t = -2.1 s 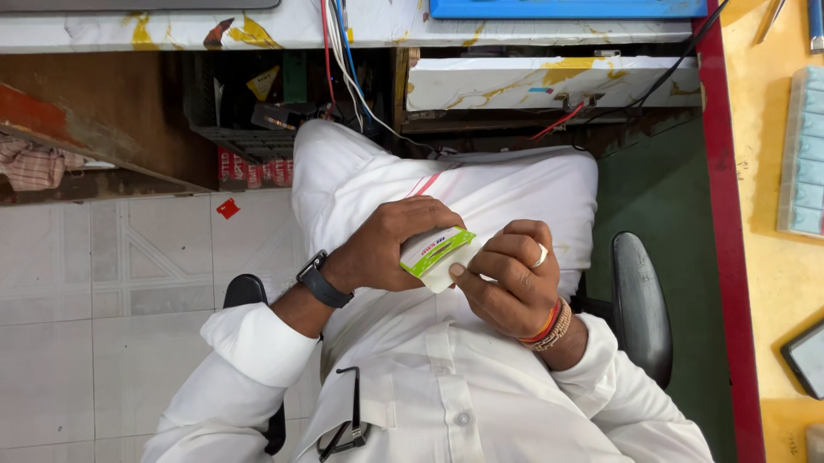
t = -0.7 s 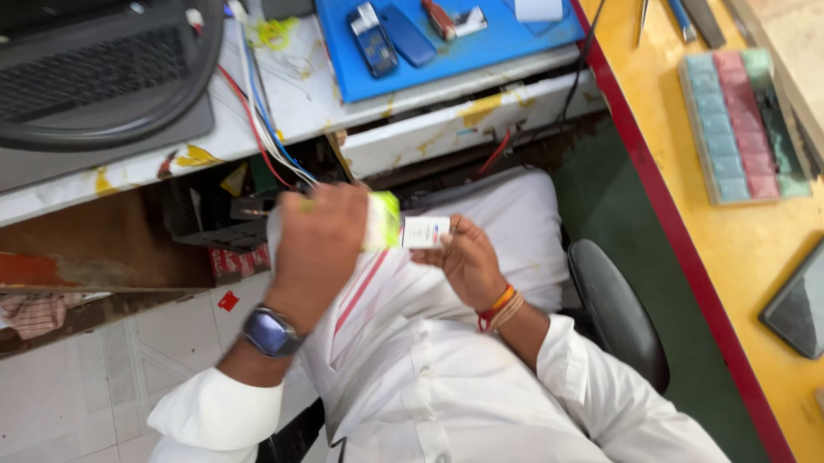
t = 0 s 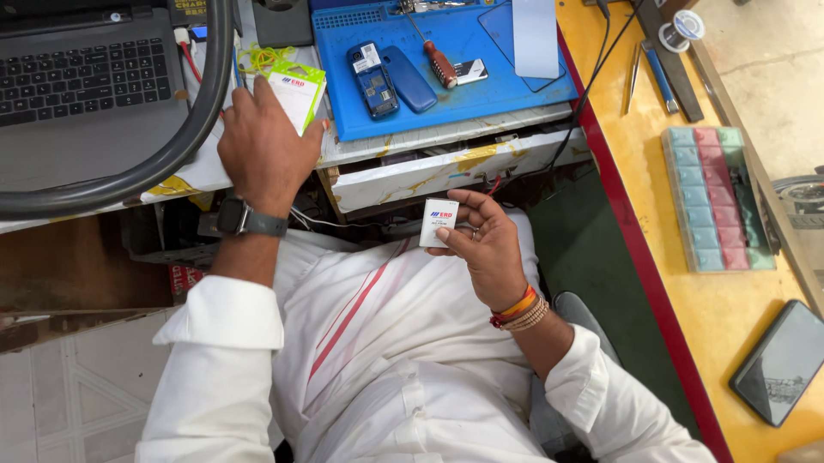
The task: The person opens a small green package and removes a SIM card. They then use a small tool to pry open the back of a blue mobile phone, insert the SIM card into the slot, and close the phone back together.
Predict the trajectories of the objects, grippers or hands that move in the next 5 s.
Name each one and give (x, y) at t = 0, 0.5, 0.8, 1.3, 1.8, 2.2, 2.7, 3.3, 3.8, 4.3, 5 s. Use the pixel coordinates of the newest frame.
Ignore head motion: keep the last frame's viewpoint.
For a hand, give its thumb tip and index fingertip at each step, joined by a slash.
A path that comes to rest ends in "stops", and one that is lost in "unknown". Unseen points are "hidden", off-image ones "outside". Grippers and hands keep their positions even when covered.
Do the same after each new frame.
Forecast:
green and white package: (292, 96) (269, 88) (281, 99) stops
white phone battery: (439, 223) (450, 212) (453, 209) (456, 206) (459, 204) (471, 212) (474, 220) (573, 193) (599, 199) (640, 193) (657, 194)
blue mobile phone: (373, 81) (373, 81) (370, 78) (367, 61) (366, 55) (377, 133) (352, 185) (291, 269) (316, 288) (319, 276) (337, 282)
left hand: (325, 124)/(256, 75) (349, 104)/(307, 71) (386, 84)/(344, 55) (394, 73)/(336, 28) (387, 67)/(341, 29) (381, 113)/(374, 104) (316, 165)/(342, 151) (254, 246)/(303, 241) (305, 246)/(354, 252) (308, 240)/(361, 242) (316, 259)/(358, 254)
right hand: (441, 229)/(449, 193) (461, 221)/(459, 194) (464, 217)/(462, 190) (468, 211)/(465, 186) (470, 207)/(465, 186) (471, 204)/(466, 189) (481, 205)/(456, 196) (568, 197)/(571, 184) (614, 203)/(598, 187) (647, 210)/(655, 203) (494, 133)/(504, 127)

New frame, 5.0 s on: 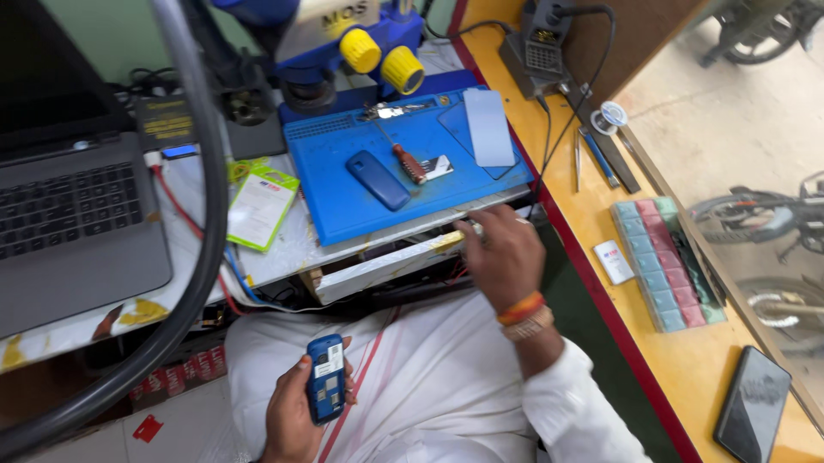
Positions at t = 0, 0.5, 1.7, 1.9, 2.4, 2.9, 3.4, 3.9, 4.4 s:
blue mobile phone: (326, 378) (307, 358) (371, 411) (371, 405) (373, 403) (372, 408) (377, 395) (372, 415) (367, 417)
red-handled screwdriver: (407, 161) (403, 147) (425, 424) (420, 409) (412, 408) (400, 429) (391, 415) (413, 428) (408, 432)
left hand: (302, 357)/(344, 343) (268, 346)/(322, 313) (366, 396)/(378, 364) (367, 388)/(377, 360) (373, 389)/(379, 360) (376, 387)/(380, 363) (378, 381)/(384, 354) (375, 397)/(381, 368) (368, 398)/(376, 366)
right hand: (462, 223)/(470, 217) (396, 135)/(416, 147) (423, 417)/(442, 424) (419, 405)/(436, 404) (412, 403)/(425, 404) (387, 418)/(400, 419) (399, 418)/(394, 395) (410, 437)/(425, 411) (406, 444)/(413, 412)

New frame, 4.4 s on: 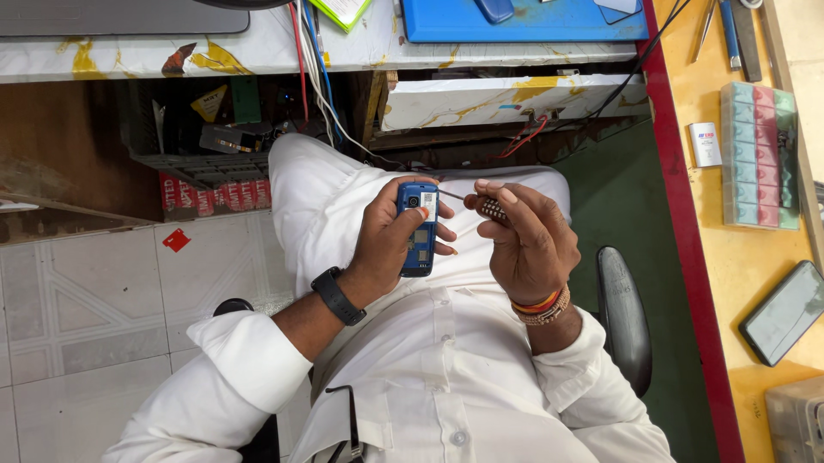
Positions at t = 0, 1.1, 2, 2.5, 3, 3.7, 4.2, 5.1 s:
blue mobile phone: (416, 229) (423, 234) (390, 217) (370, 217) (373, 256) (356, 253) (364, 257) (380, 265)
red-handled screwdriver: (487, 207) (477, 200) (393, 432) (562, 365) (449, 252) (538, 207) (536, 247) hidden
black-framed eyeglasses: (346, 433) (346, 433) (433, 376) (497, 334) (442, 191) (427, 186) (447, 217) (747, 354)
left hand: (423, 210)/(435, 185) (429, 213)/(444, 193) (407, 189)/(405, 171) (393, 213)/(398, 204) (360, 190)/(384, 202) (360, 171)/(353, 212) (353, 163)/(360, 217) (389, 199)/(404, 229)
right hand: (477, 223)/(499, 187) (463, 198)/(494, 164) (373, 439)/(365, 431) (493, 343)/(493, 318) (431, 248)/(437, 220) (510, 203)/(519, 178) (521, 231)/(523, 222) outside

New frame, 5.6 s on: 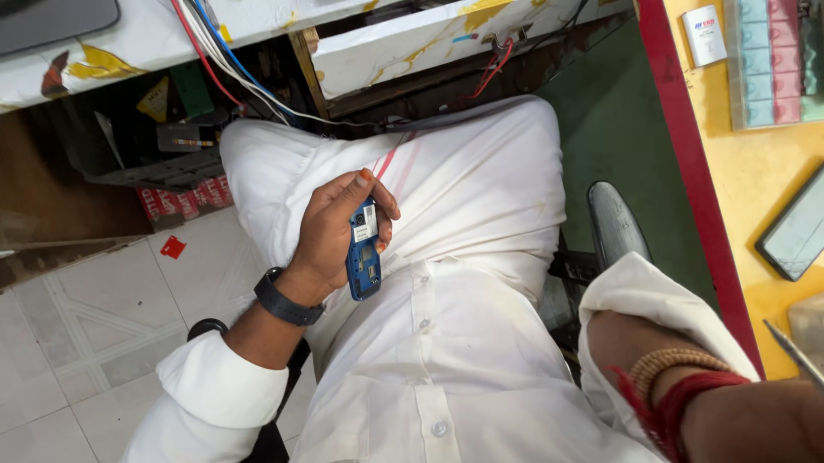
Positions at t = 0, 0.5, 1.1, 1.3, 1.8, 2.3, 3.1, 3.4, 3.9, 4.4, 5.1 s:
blue mobile phone: (363, 248) (367, 245) (390, 255) (372, 245) (367, 239) (380, 245) (389, 254) (394, 253) (382, 272) (384, 284) (381, 271)
red-handled screwdriver: hidden (648, 276) (516, 156) (512, 147) (501, 161) (433, 218) (412, 236) (412, 233) hidden hidden hidden
left hand: (360, 169)/(383, 203) (312, 159)/(384, 182) (350, 193)/(418, 212) (332, 185)/(405, 203) (328, 184)/(394, 193) (345, 189)/(400, 195) (363, 196)/(413, 197) (366, 197)/(411, 199) (353, 209)/(385, 192) (346, 201)/(377, 189) (363, 211)/(390, 194)

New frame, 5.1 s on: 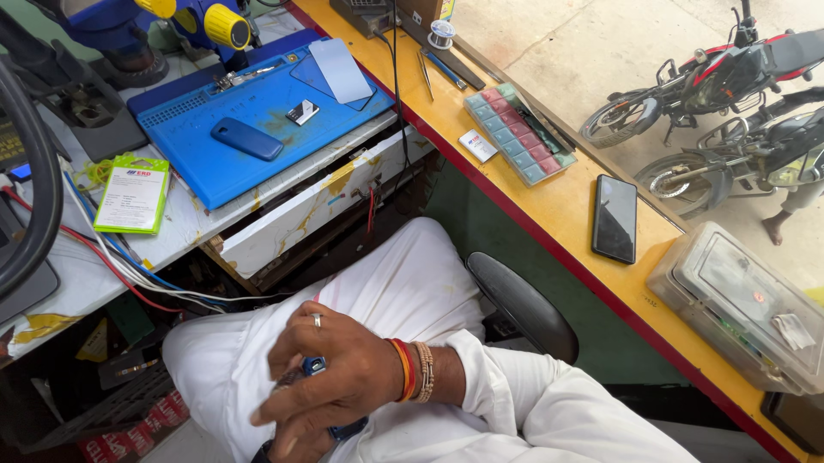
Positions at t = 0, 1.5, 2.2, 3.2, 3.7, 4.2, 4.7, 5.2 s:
blue mobile phone: (332, 401) (338, 377) (334, 377) (334, 386) (334, 388) (339, 388) stops
red-handled screwdriver: hidden (282, 349) (319, 314) (341, 334) (334, 335) (317, 356) stops
left hand: (298, 354)/(318, 331) (298, 332)/(340, 321) (297, 334)/(338, 317) (300, 332)/(315, 333) (301, 333)/(316, 333) (309, 332)/(320, 332) stops
right hand: (286, 410)/(255, 413) (298, 349)/(273, 332) (324, 320)/(314, 278) (340, 340)/(333, 309) (334, 344)/(326, 312) (316, 400)/(308, 359) (313, 363)/(298, 356) (322, 350)/(302, 345)

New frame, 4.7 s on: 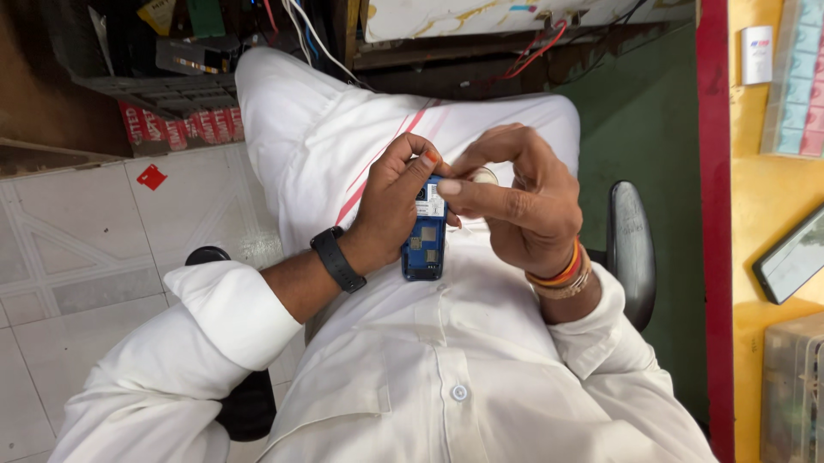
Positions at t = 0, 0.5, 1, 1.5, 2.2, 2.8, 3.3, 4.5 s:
red-handled screwdriver: (474, 184) (474, 190) (483, 195) (479, 192) (473, 188) (481, 186) (469, 186) (532, 159)
right hand: (455, 198)/(450, 182) (482, 193)/(471, 175) (463, 229)/(464, 205) (455, 238)/(447, 189) (448, 241)/(452, 200) (453, 203)/(457, 174) (447, 218)/(468, 168) (521, 168)/(606, 107)

